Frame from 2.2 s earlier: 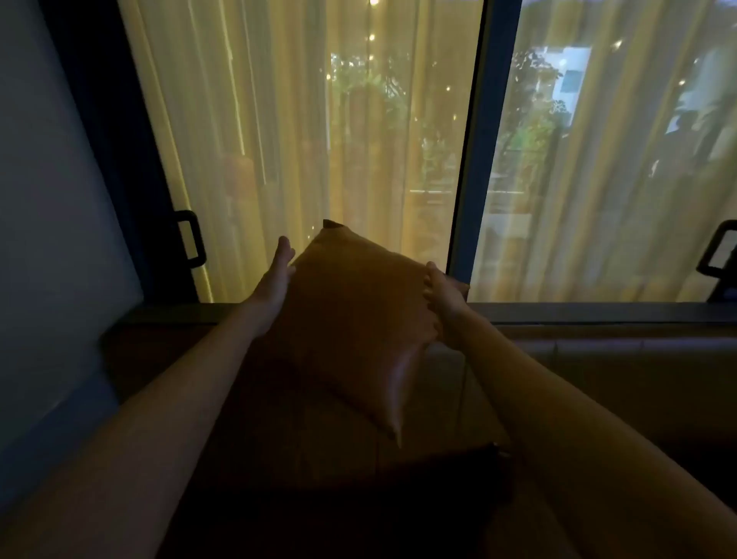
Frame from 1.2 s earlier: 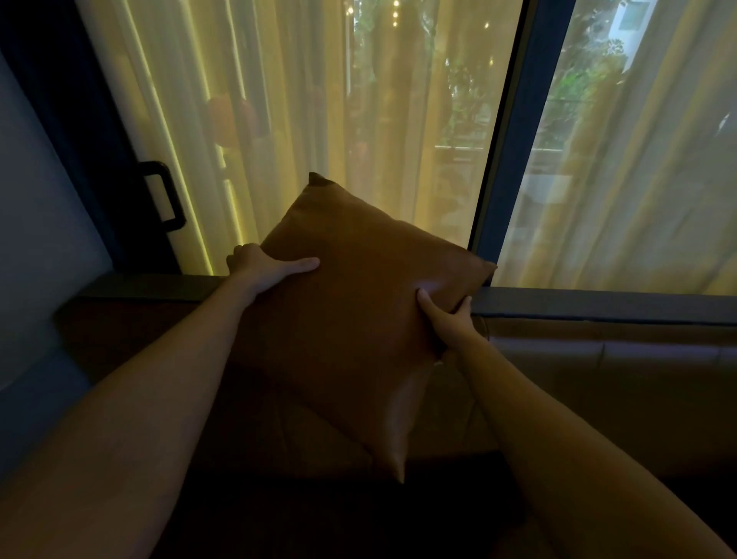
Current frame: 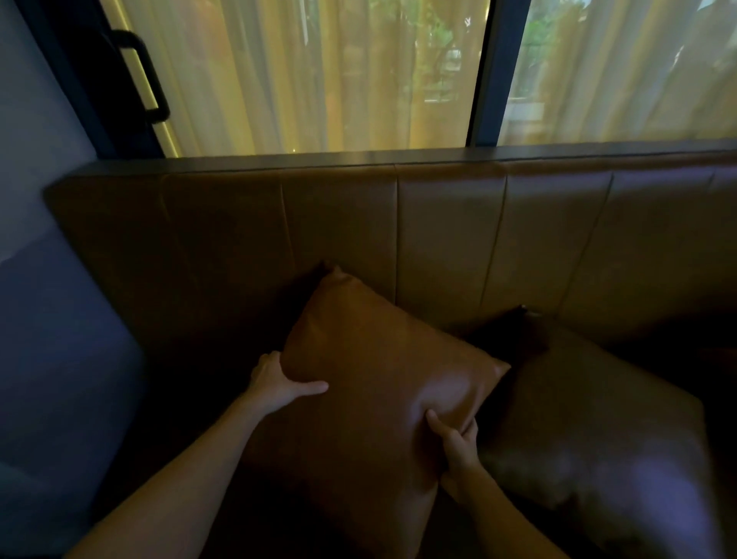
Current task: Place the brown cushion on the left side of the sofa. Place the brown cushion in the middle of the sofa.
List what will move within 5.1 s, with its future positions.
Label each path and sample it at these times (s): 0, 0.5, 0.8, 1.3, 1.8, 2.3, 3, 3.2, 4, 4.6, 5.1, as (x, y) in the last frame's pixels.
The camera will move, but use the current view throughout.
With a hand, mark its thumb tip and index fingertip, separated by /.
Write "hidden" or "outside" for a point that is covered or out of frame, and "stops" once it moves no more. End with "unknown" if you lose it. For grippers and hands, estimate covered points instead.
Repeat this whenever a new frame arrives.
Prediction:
reddish-brown leather cushion: (366, 415) (369, 468) (369, 473) (374, 475) (373, 460) (373, 460) (373, 460) (373, 460) (373, 460) (373, 460) hidden
dark brown leather cushion: (599, 444) (599, 444) (599, 444) (599, 444) (599, 444) (621, 437) (640, 469) (631, 469) (641, 468) (628, 438) (628, 438)
left hand: (329, 383)/(281, 354) (344, 434)/(303, 412) (343, 436)/(305, 413) (340, 435)/(298, 409) (455, 395)/(417, 368) (569, 398)/(506, 389) (600, 437)/(527, 407) (593, 443)/(520, 412) (603, 439)/(528, 404) outside/(673, 340) outside
right hand: (422, 414)/(460, 408) (416, 448)/(459, 446) (415, 445)/(452, 439) (418, 450)/(453, 450) (521, 422)/(521, 422) (688, 442)/(695, 460) (715, 465)/outside (706, 474)/outside (721, 450)/(732, 478) outside unknown

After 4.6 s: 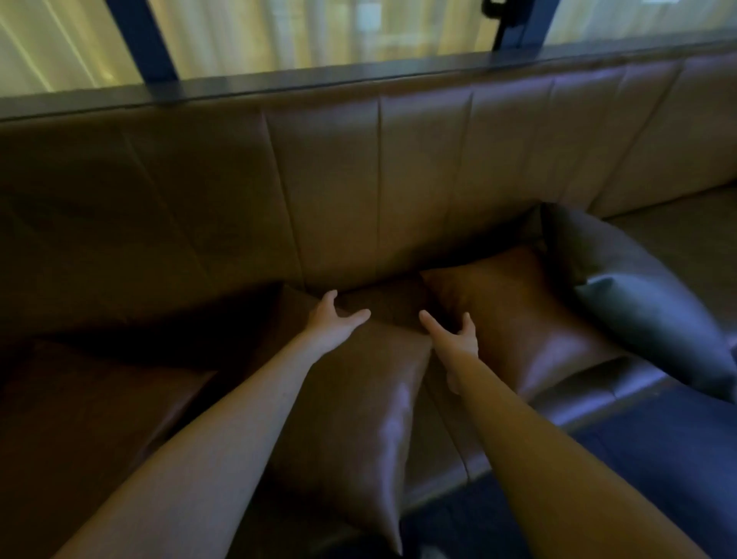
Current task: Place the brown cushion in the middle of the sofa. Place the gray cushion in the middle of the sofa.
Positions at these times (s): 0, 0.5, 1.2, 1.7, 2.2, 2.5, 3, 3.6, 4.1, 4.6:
tan brown leather cushion: (518, 320) (518, 320) (507, 328) (485, 336) (473, 326) stops
gray cushion: (633, 294) (633, 294) (633, 294) (633, 294) (633, 294) (633, 294) (632, 294) (682, 257) (683, 265) (671, 270)
left hand: (368, 307)/(334, 287) (495, 292)/(447, 281) (507, 322)/(460, 293) (483, 331)/(439, 304) (523, 287)/(477, 269) (578, 238)/(533, 223) (629, 266)/(559, 249) (684, 231)/(619, 218) (669, 241)/(614, 232) (649, 247)/(592, 235)

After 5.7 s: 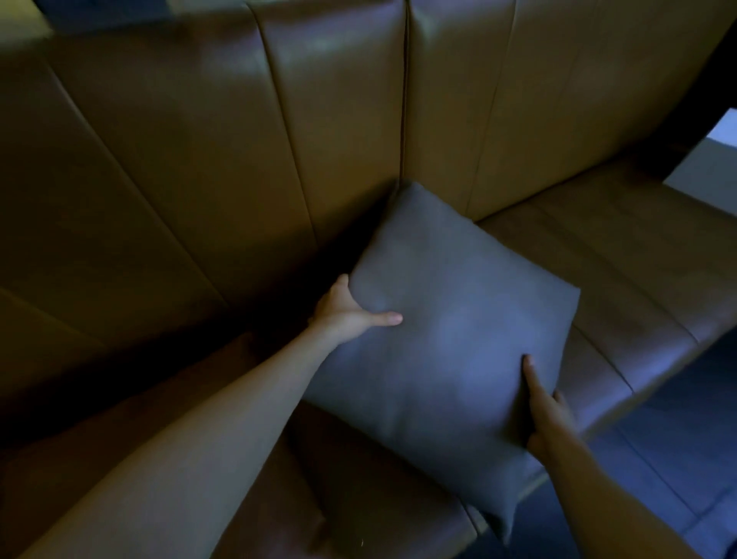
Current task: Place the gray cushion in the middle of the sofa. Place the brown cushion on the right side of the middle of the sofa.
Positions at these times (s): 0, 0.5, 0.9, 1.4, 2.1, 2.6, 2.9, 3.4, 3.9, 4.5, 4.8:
tan brown leather cushion: (173, 467) (173, 467) (173, 467) (173, 467) (173, 467) (173, 467) (173, 467) (173, 477) (127, 379) (133, 375) (135, 373)
gray cushion: (449, 346) (373, 255) (359, 252) (361, 258) (368, 259) (400, 237) stops
left hand: (411, 317)/(354, 282) (355, 224)/(337, 161) (322, 250)/(254, 188) (314, 303)/(247, 280) (295, 289)/(233, 281) (98, 426)/(75, 412) (56, 517)/outside (32, 507)/outside (9, 431)/outside (29, 431)/outside (38, 428)/outside
right hand: (525, 354)/(533, 375) (415, 311)/(389, 333) (380, 300)/(421, 317) (406, 239)/(447, 212) (402, 239)/(438, 217) (250, 360)/(284, 335) (197, 456)/(257, 422) (172, 463)/(244, 392) (158, 393)/(226, 314) (183, 395)/(238, 321) (187, 397)/(237, 325)

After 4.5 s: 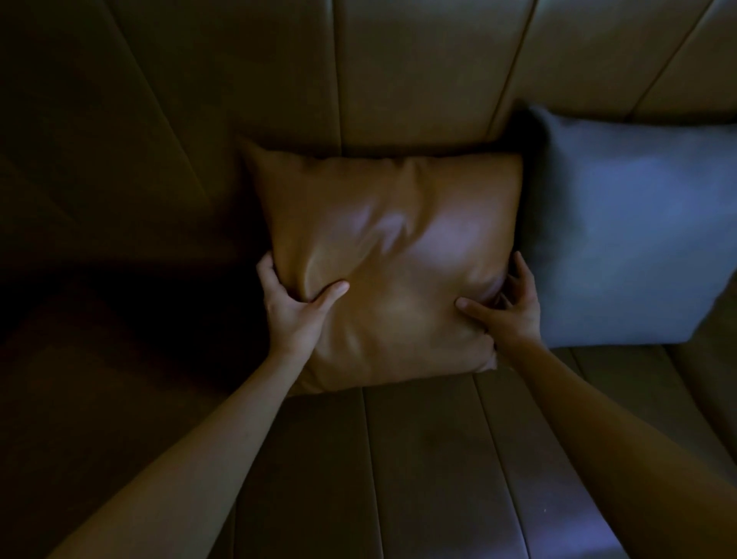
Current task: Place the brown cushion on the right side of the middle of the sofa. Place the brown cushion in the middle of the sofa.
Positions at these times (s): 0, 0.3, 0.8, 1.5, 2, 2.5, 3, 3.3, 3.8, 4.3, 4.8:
dark brown leather cushion: (86, 415) (86, 415) (86, 415) (86, 415) (86, 415) (86, 415) (54, 472) (28, 480) (19, 322) (51, 287) (97, 290)
tan brown leather cushion: (389, 271) (384, 270) (381, 269) (372, 260) stops
left hand: (344, 283)/(278, 250) (335, 285)/(272, 245) (331, 293)/(261, 241) (321, 285)/(247, 231) (203, 284)/(162, 242) outside outside outside outside outside (17, 328)/outside
right hand: (457, 305)/(513, 256) (450, 308)/(501, 260) (447, 309)/(486, 260) (435, 297)/(480, 252) (349, 291)/(410, 268) (135, 398)/(226, 361) (101, 444)/(215, 471) (81, 441)/(200, 453) outside/(152, 253) (82, 266)/(184, 222) (139, 269)/(227, 230)

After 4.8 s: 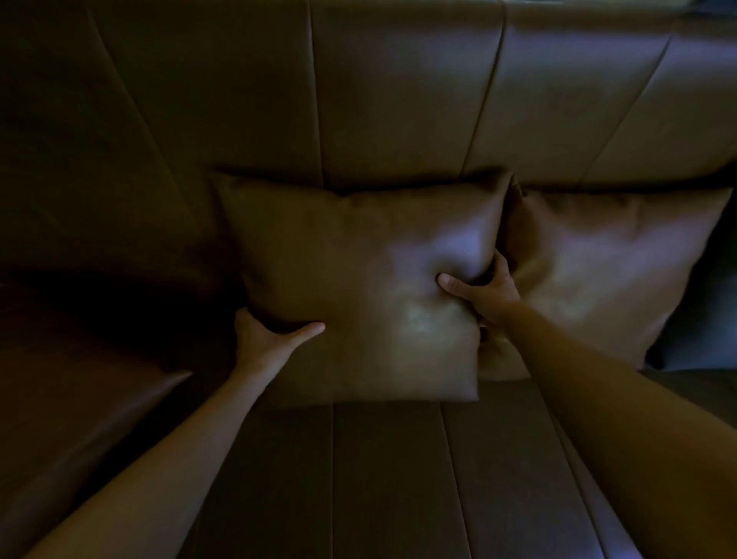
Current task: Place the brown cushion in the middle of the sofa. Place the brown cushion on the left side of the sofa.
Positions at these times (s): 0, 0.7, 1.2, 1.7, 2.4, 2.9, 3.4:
reddish-brown leather cushion: (58, 409) (58, 409) (58, 409) (36, 436) (126, 305) stops
left hand: (320, 322)/(251, 299) (193, 303)/(149, 279) outside outside outside outside outside
right hand: (444, 279)/(488, 249) (369, 299)/(417, 291) (60, 399)/(149, 392) (25, 431)/(118, 431) (120, 310)/(189, 273) (127, 301)/(205, 271) (144, 304)/(208, 277)

